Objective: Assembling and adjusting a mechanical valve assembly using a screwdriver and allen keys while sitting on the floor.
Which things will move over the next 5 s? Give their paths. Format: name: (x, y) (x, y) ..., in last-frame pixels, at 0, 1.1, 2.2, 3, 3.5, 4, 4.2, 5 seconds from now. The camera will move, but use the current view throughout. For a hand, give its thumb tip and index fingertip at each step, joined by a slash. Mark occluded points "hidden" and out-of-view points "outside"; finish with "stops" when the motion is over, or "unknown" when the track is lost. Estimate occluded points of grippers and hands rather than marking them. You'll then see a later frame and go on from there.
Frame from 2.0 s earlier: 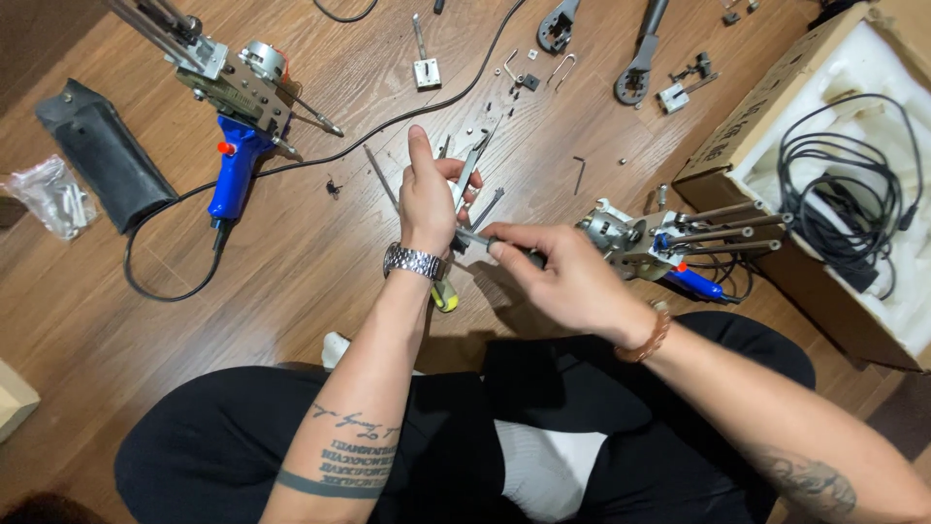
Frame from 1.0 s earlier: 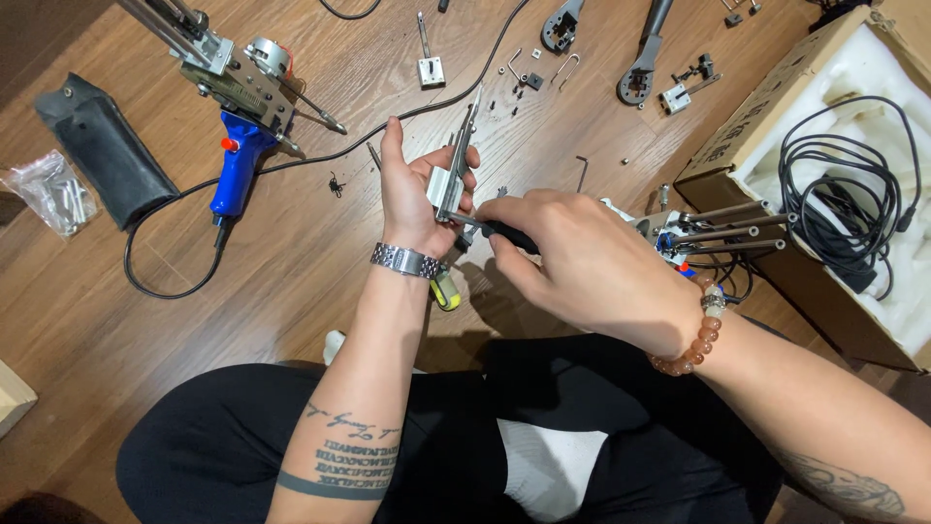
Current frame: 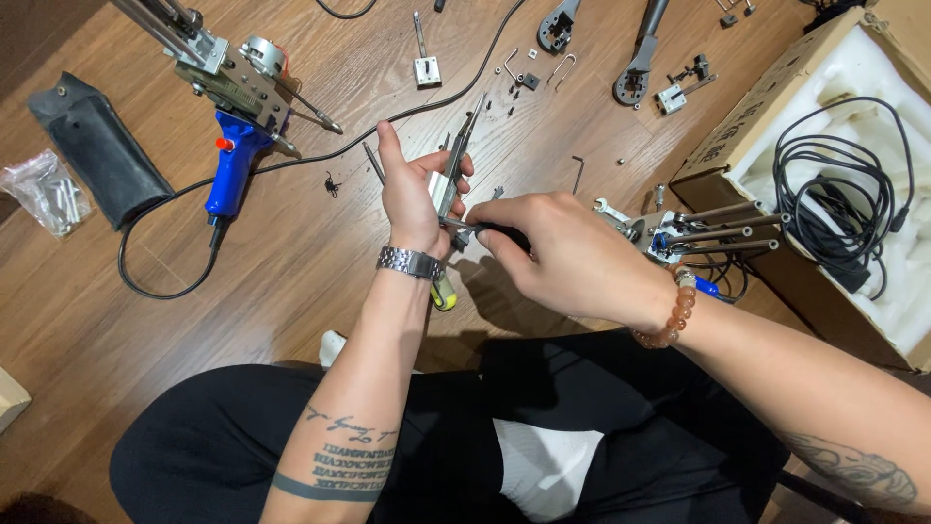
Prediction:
metal needle and blade slider assembly: (449, 178) (432, 163) (560, 157) (876, 145) (860, 220) (870, 227) (854, 227) (830, 222)
small black screwdriver: (498, 233) (521, 239) (501, 232) stops
blue-handled tufting gun: (662, 243) (662, 243) (662, 243) (662, 243) (677, 258) (680, 248) stops
left hand: (379, 123)/(472, 168) (435, 125)/(443, 125) (567, 157)/(585, 140) outside (758, 278)/(788, 191) (735, 265)/(767, 199) (710, 264)/(738, 201) (730, 249)/(745, 202)
right hand: (483, 234)/(465, 235) (533, 252)/(525, 230) (720, 291)/(689, 280) (856, 193)/(846, 134) (832, 256)/(839, 194) (822, 266)/(845, 206) (810, 263)/(830, 224) (786, 262)/(809, 203)

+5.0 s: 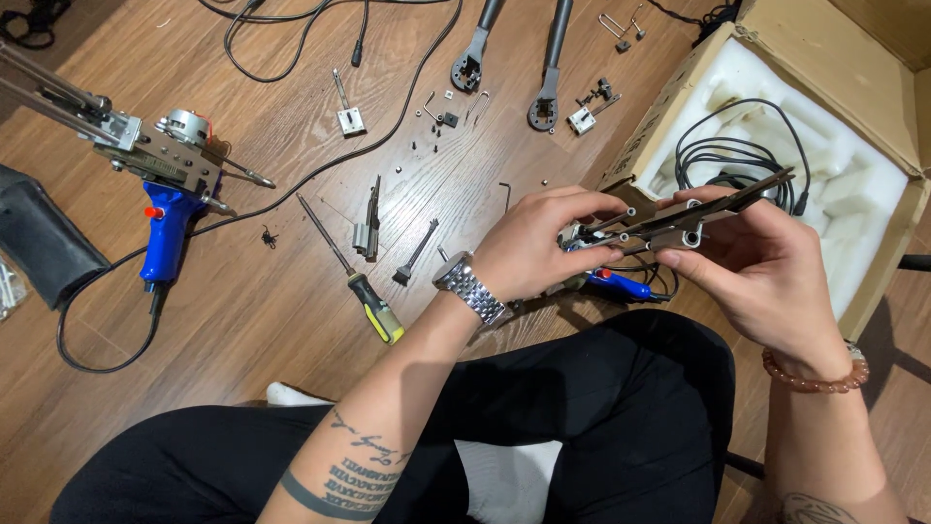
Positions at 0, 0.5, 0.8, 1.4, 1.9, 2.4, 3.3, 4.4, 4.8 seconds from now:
metal needle and blade slider assembly: (695, 218) (682, 220) (681, 220) (682, 220) (677, 218) (638, 239) (625, 234) (629, 236) (618, 241)
blue-handled tufting gun: (588, 255) (588, 256) (587, 254) (591, 255) (589, 256) (601, 256) (577, 261) (644, 271) (633, 274)
left hand: (618, 254)/(625, 209) (618, 253)/(625, 209) (620, 252)/(625, 209) (617, 252)/(625, 211) (617, 254)/(623, 213) (638, 270)/(657, 191) (539, 308)/(523, 280) (661, 281)/(675, 231) (650, 285)/(652, 250)
right hand: (664, 260)/(674, 204) (657, 265)/(671, 208) (658, 263)/(677, 225) (658, 263)/(671, 211) (654, 263)/(659, 211) (627, 273)/(637, 230) (667, 282)/(671, 237) (657, 261)/(651, 241) (645, 276)/(644, 256)

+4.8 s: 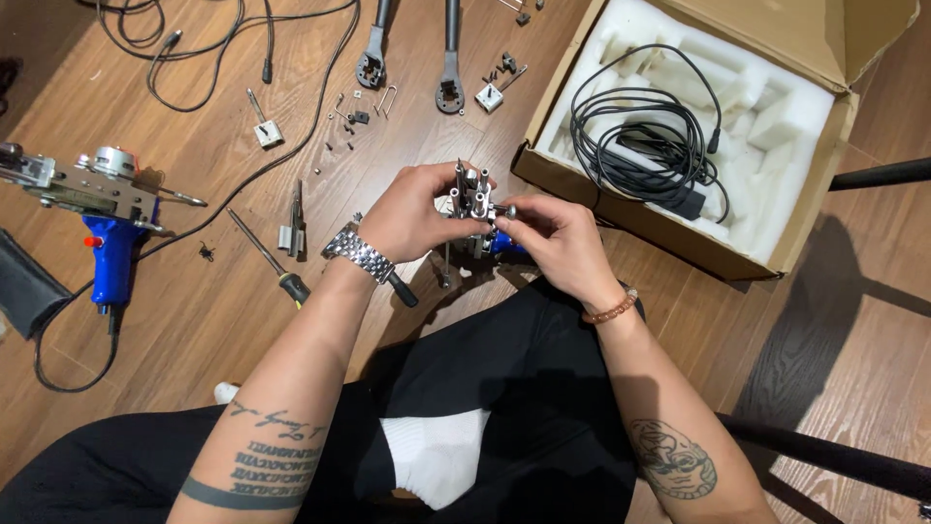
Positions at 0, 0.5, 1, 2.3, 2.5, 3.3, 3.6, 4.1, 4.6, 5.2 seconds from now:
right hand: (499, 225)/(495, 206) (495, 220)/(492, 197) (500, 219)/(503, 198) (507, 221)/(515, 207) (503, 224)/(512, 206) (510, 223)/(515, 211) (510, 222)/(514, 215) (507, 220)/(517, 216) (493, 224)/(514, 195) (490, 220)/(499, 194)

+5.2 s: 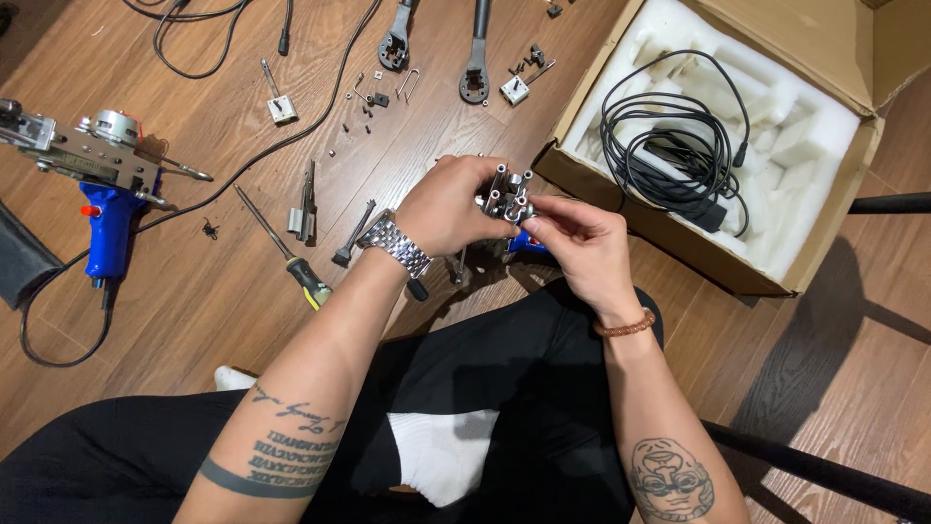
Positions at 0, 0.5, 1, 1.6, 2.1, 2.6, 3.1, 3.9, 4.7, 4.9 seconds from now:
left hand: (514, 231)/(516, 199) (513, 234)/(519, 195) (518, 232)/(521, 195) (515, 236)/(522, 196) (511, 235)/(524, 195) (502, 252)/(499, 173) (429, 239)/(426, 176) (497, 236)/(495, 154) (529, 228)/(528, 180) (527, 226)/(528, 180)
right hand: (523, 221)/(533, 195) (530, 227)/(529, 196) (535, 215)/(530, 198) (526, 220)/(529, 194) (527, 221)/(529, 196) (551, 196)/(550, 165) (499, 105)/(494, 103) (517, 157)/(513, 149) (545, 221)/(546, 197) (545, 222)/(543, 203)

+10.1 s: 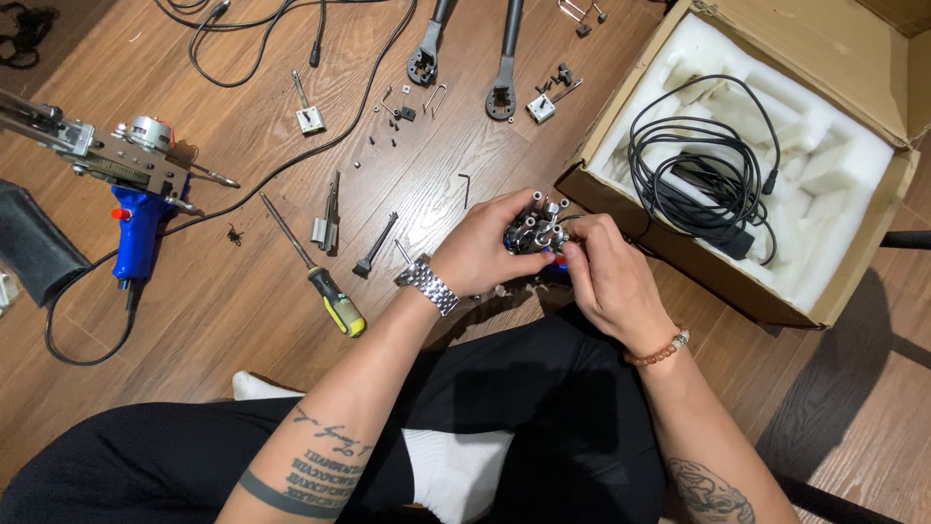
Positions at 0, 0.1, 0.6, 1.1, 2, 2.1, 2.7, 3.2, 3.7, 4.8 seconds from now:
metal needle and blade slider assembly: (541, 234) (540, 234) (540, 231) (541, 229) (545, 229) (545, 229) (545, 230) (547, 232) (532, 228) (506, 238)
blue-handled tufting gun: (537, 242) (536, 242) (535, 241) (518, 248) (527, 247) (527, 247) (529, 247) (529, 248) (523, 247) (502, 251)
small silver wrench: hidden hidden hidden (490, 215) (490, 215) (490, 215) (490, 215) (490, 215) hidden (560, 200)
left hand: (545, 262)/(545, 220) (543, 260)/(546, 220) (541, 256)/(547, 215) (440, 242)/(434, 192) (529, 291)/(507, 214) (537, 293)/(509, 211) (527, 288)/(509, 211) (529, 289)/(509, 213) (519, 285)/(504, 211) (530, 275)/(500, 205)
right hand: (569, 243)/(569, 235) (568, 244)/(566, 234) (571, 236)/(562, 238) (574, 235)/(560, 245) (568, 236)/(551, 259) (564, 236)/(550, 261) (561, 240)/(557, 234) (570, 241)/(560, 243) (572, 224)/(558, 237) (573, 206)/(575, 222)

